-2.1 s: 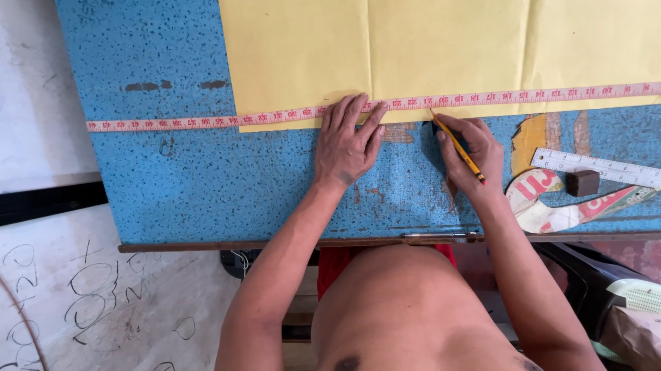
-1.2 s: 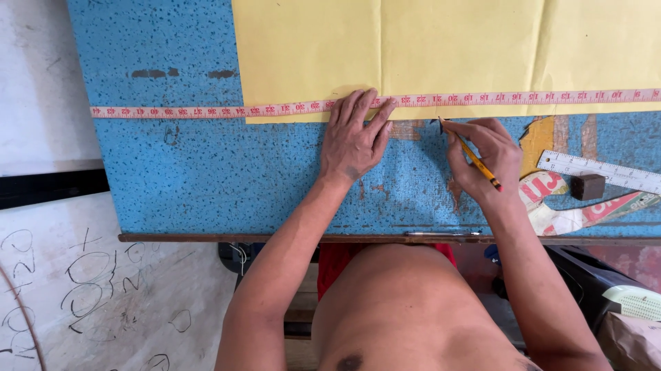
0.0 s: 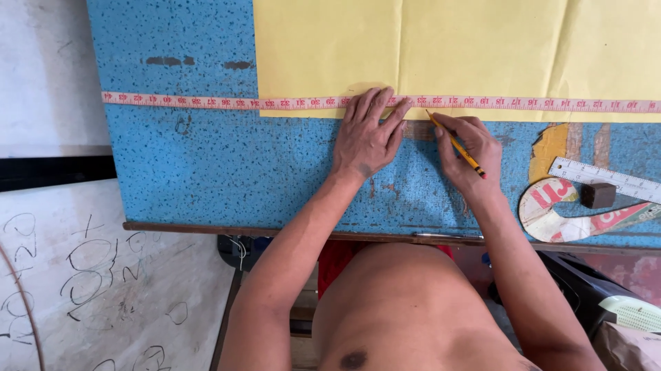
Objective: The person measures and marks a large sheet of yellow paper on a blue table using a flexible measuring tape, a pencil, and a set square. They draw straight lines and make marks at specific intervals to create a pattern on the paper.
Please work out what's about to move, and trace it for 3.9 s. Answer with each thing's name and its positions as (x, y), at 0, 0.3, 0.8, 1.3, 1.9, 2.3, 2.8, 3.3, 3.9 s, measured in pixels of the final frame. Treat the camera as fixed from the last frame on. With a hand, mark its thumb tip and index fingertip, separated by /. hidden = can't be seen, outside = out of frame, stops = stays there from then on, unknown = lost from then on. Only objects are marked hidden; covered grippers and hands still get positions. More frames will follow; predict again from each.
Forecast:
pink measuring tape: (398, 102) (393, 102) (393, 102) (392, 102) (391, 101) (393, 101) (393, 101) (422, 100) (483, 101)
yellow pencil: (459, 147) (451, 145) (446, 145) (444, 144) (454, 151) (456, 149) (457, 144) (646, 186) outside
left hand: (404, 123)/(408, 104) (402, 123)/(407, 104) (403, 123)/(408, 105) (403, 122)/(408, 103) (401, 122)/(407, 104) (401, 123)/(407, 104) (401, 122)/(407, 104) (412, 115)/(411, 99) (566, 110)/(564, 87)
right hand: (441, 127)/(436, 118) (435, 128)/(429, 118) (427, 126)/(421, 118) (429, 125)/(422, 118) (428, 131)/(422, 128) (442, 130)/(435, 118) (440, 125)/(434, 117) (629, 142)/(616, 130) outside

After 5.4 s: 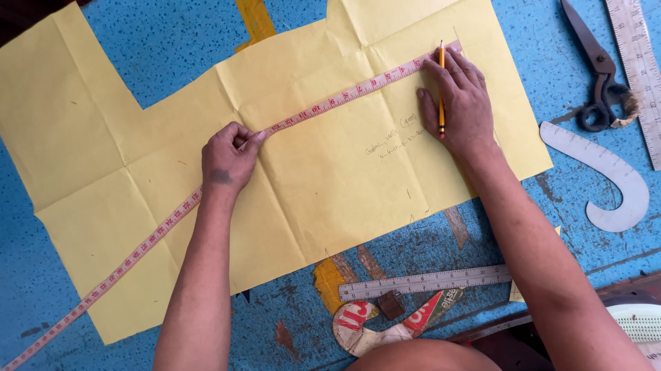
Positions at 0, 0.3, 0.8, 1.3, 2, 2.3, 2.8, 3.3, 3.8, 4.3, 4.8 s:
pink measuring tape: (266, 133) (266, 130) (270, 130) (273, 128) (273, 129) (274, 127) (274, 128) (277, 127) (278, 125) (165, 177) (154, 180)
yellow pencil: (442, 93) (441, 91) (445, 74) (382, 135) (388, 133) (387, 131) (349, 152) (307, 157) (314, 142) (317, 135) (232, 187)
left hand: (263, 133)/(252, 146) (261, 130)/(249, 143) (270, 127)/(254, 137) (269, 128)/(254, 137) (270, 126)/(254, 136) (270, 126)/(255, 136) (271, 127)/(256, 136) (272, 124)/(260, 132) (274, 124)/(261, 130) (164, 178)/(141, 195) (151, 181)/(136, 192)
right hand: (424, 89)/(425, 61) (424, 90)/(424, 63) (425, 60)/(423, 41) (368, 126)/(358, 111) (374, 122)/(363, 110) (370, 120)/(361, 108) (330, 145)/(321, 135) (293, 154)/(280, 143) (296, 138)/(286, 131) (298, 130)/(290, 126) (213, 178)/(204, 172)

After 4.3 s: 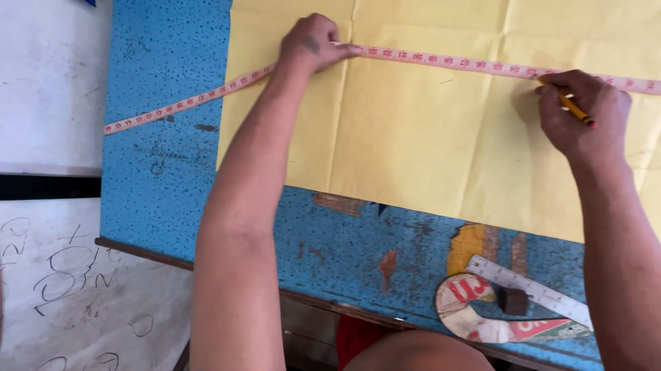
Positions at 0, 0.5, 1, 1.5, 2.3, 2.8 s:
pink measuring tape: (367, 52) (349, 49) stops
yellow pencil: (569, 104) (455, 102) (409, 101) (395, 97) (386, 98) (388, 97)
left hand: (363, 52)/(333, 55) (346, 48)/(321, 49) stops
right hand: (550, 88)/(543, 79) (441, 81)/(436, 70) (399, 85)/(397, 71) (385, 80)/(382, 71) (374, 83)/(371, 71) (379, 83)/(374, 69)

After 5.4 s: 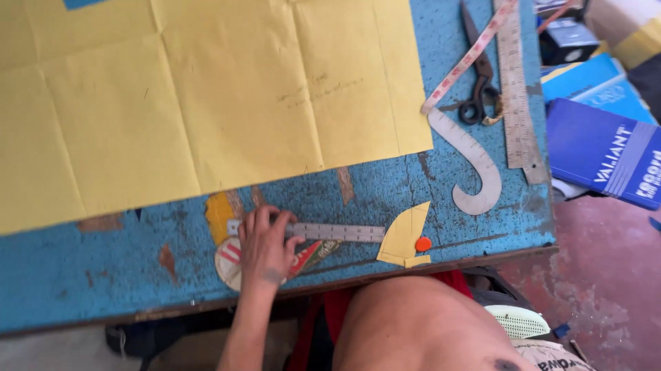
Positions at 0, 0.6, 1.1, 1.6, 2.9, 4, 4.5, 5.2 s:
yellow pencil: hidden hidden (581, 132) (445, 134) (451, 143) (463, 170) (380, 167) (301, 260)
short white ruler: (313, 231) (327, 172) (387, 193) (400, 209) (403, 215) (398, 218) (303, 236) (260, 240)
small dark brown block: (274, 247) (274, 247) (274, 247) (274, 247) (274, 247) (274, 247) (274, 247) (291, 256)
left hand: (302, 243)/(293, 227) (343, 196)/(334, 187) (395, 213)/(382, 198) (407, 219)/(394, 206) (410, 227)/(394, 207) (397, 234)/(384, 211) (302, 249)/(290, 231) (253, 258)/(244, 243)

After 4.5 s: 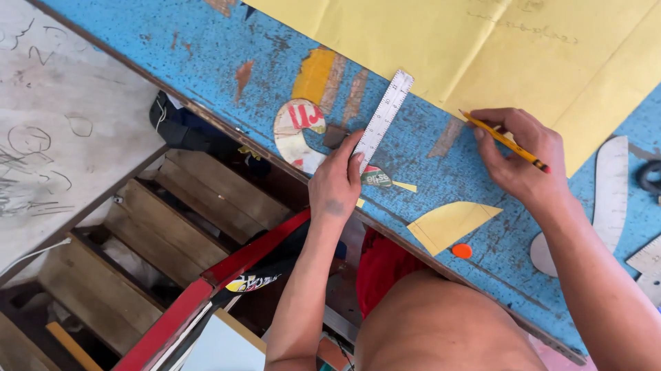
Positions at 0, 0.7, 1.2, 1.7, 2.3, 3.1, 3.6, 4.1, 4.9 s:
yellow pencil: (506, 141) (350, 164) (403, 76) (414, 78) (407, 79) (304, 19) (322, 22) (325, 23) (292, 6)
short white ruler: (365, 147) (321, 118) (326, 116) (326, 115) (327, 115) (244, 72) (251, 73) (255, 68) (225, 58)
small dark brown block: (335, 137) (341, 154) (367, 164) stops
left hand: (358, 155)/(361, 132) (312, 126)/(315, 107) (316, 129)/(318, 109) (315, 130)/(317, 109) (316, 130)/(318, 109) (236, 80)/(239, 60) (244, 86)/(245, 68) (246, 84)/(245, 67) (216, 77)/(218, 53)
right hand: (483, 131)/(475, 118) (336, 157)/(339, 156) (382, 69)/(382, 54) (395, 71)/(384, 62) (387, 71)/(379, 64) (288, 16)/(287, 4) (306, 14)/(304, 11) (308, 16)/(305, 13) outside

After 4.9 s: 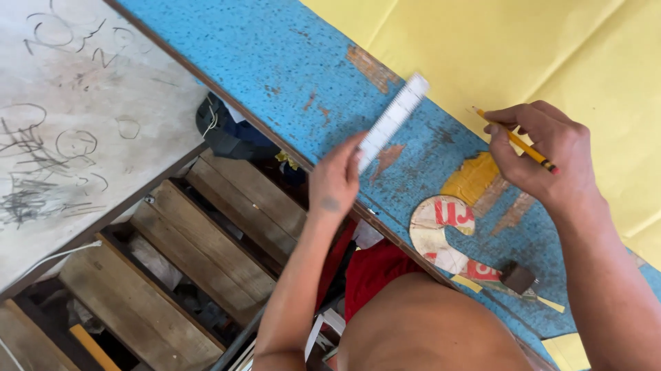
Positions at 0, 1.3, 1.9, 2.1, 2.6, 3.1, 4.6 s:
yellow pencil: (517, 141) (431, 73) (440, 111) (543, 185) outside outside (612, 217)
short white ruler: (374, 141) (331, 112) (333, 118) (349, 136) (572, 188) (595, 221) (638, 278)
left hand: (358, 158)/(366, 134) (325, 123)/(328, 102) (325, 123)/(330, 103) (342, 140)/(344, 128) (559, 188)/(532, 181) (599, 214)/(563, 169) (642, 276)/(592, 226)
right hand: (501, 128)/(485, 121) (414, 68)/(404, 59) (423, 97)/(412, 88) (532, 171)/(523, 151) outside outside (601, 218)/(590, 203)

